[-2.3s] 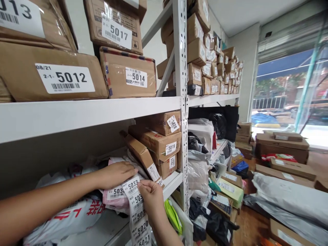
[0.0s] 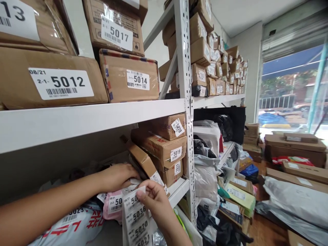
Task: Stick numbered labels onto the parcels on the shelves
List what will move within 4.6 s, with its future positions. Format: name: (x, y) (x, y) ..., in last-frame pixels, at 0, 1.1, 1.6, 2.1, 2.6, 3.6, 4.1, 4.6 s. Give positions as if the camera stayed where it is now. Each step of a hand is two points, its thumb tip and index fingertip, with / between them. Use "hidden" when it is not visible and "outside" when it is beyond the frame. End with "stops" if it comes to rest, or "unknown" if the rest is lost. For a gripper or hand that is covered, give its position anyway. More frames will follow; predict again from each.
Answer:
strip of numbered labels: (137, 220) (139, 219) (148, 225) (159, 228) (138, 231) (144, 221) (146, 218) (155, 219)
pink mailer bag: (114, 204) (119, 203) (125, 202) (128, 205) (122, 204) (123, 202) (123, 202) (123, 207)
left hand: (134, 182)/(136, 184) (141, 182)/(136, 185) (140, 181)/(141, 178) (137, 181)/(142, 164) (139, 176)/(146, 178) (145, 181)/(141, 183) (143, 185)/(140, 185) (145, 178)/(147, 175)
right hand: (135, 194)/(136, 196) (143, 176)/(143, 190) (141, 186)/(147, 200) (147, 194)/(147, 205) (138, 206)/(140, 213) (145, 180)/(148, 194) (148, 181)/(146, 190) (152, 186)/(150, 193)

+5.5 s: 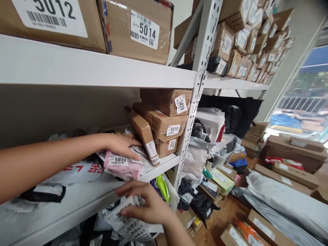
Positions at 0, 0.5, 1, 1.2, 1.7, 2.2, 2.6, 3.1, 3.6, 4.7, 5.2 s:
strip of numbered labels: (128, 222) (131, 208) (153, 215) (176, 209) (194, 223) (211, 241) (212, 236) outside outside outside (183, 244)
pink mailer bag: (123, 164) (126, 151) (129, 154) (127, 158) (127, 159) (127, 159) (127, 159) (127, 159) (127, 159) hidden hidden
left hand: (139, 157)/(144, 144) (118, 148)/(124, 135) (119, 160)/(123, 143) (117, 174)/(122, 144) (178, 206)/(182, 204) (175, 202)/(174, 197) (174, 193)/(172, 187) (182, 203)/(177, 188) outside outside unknown
right hand: (121, 214)/(127, 210) (124, 175)/(122, 170) (158, 202)/(157, 201) (184, 197)/(183, 197) (195, 210)/(193, 216) (213, 228)/(208, 235) (214, 224)/(208, 230) (222, 241)/(213, 244) outside (191, 236)/(190, 241) unknown

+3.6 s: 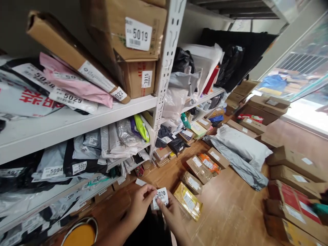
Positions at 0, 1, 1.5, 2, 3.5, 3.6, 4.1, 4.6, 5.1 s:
strip of numbered labels: (160, 199) (163, 168) (159, 165) (154, 161) (162, 157) (163, 157) stops
thin white mailer: hidden hidden hidden (133, 159) (132, 154) (133, 153) (135, 154) (135, 154) (133, 149)
left hand: (157, 190)/(157, 193) (136, 183)/(134, 182) unknown
right hand: (158, 197)/(157, 196) (165, 161)/(164, 163) unknown

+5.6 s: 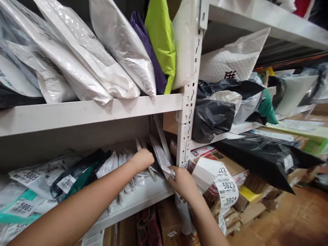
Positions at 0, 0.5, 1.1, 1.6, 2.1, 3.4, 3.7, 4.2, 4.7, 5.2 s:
strip of numbered labels: (221, 184) (222, 184) (220, 180) (209, 186) hidden (156, 214) (156, 214) (157, 215) (155, 214) (155, 212)
small black mailer: (154, 163) (153, 164) (147, 161) (152, 162) (152, 158) stops
thin white mailer: (141, 149) (141, 153) (140, 156) (143, 152) (143, 152) (146, 151) (145, 151) (145, 150) (144, 151) (142, 152)
left hand: (148, 161)/(149, 166) (143, 172)/(147, 168) (151, 174)/(152, 168) (149, 173)/(151, 162) (147, 182)/(155, 173) (157, 184)/(160, 169) (157, 188)/(161, 169) (158, 190)/(162, 169) unknown
right hand: (172, 176)/(168, 169) (175, 184)/(169, 170) (175, 186)/(169, 171) (154, 227)/(160, 221) unknown

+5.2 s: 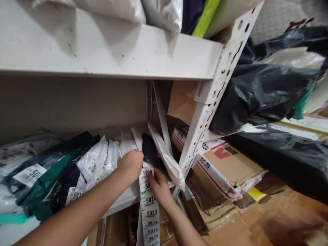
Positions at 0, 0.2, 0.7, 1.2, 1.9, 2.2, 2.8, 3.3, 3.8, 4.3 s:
strip of numbered labels: (150, 212) (151, 215) (151, 214) (149, 195) (151, 195) (152, 198) (153, 192) (153, 195) (155, 189) (157, 188)
left hand: (139, 161)/(139, 163) (141, 162)/(138, 165) (142, 167)/(142, 167) (136, 169)/(147, 162) (136, 169)/(150, 160) (134, 171)/(149, 160) (134, 175)/(150, 161) (136, 179)/(149, 162) (136, 180)/(149, 165) (135, 182)/(150, 163)
right hand: (149, 171)/(147, 175) (150, 171)/(148, 176) (150, 172)/(145, 174) (152, 171)/(149, 166) (151, 168)/(148, 170) (152, 169)/(149, 172) (157, 167)/(153, 166) (158, 170)/(155, 167) (160, 175)/(158, 172) (160, 179)/(158, 176)

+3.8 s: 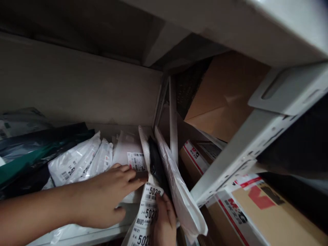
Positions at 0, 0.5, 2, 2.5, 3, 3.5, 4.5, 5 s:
strip of numbered labels: (147, 217) (149, 216) outside outside outside outside outside (124, 244)
small black mailer: (157, 166) (157, 166) (157, 166) (157, 166) (157, 166) (157, 166) (153, 173) (152, 161)
thin white mailer: (145, 152) (143, 152) (138, 159) (127, 171) (141, 175) (139, 152) stops
left hand: (122, 204)/(146, 183) (121, 206)/(148, 179) (125, 175)/(140, 177) (123, 178)/(132, 171) (132, 184)/(149, 173) (138, 170)/(134, 179) (133, 167)/(141, 174) (148, 180)/(144, 174)
right hand: (157, 197)/(155, 191) (156, 203)/(153, 196) (121, 185)/(126, 204) (114, 232)/(117, 219) (136, 214)/(134, 198) (144, 178)/(141, 185) (147, 198)/(145, 190) (153, 177)/(145, 187)

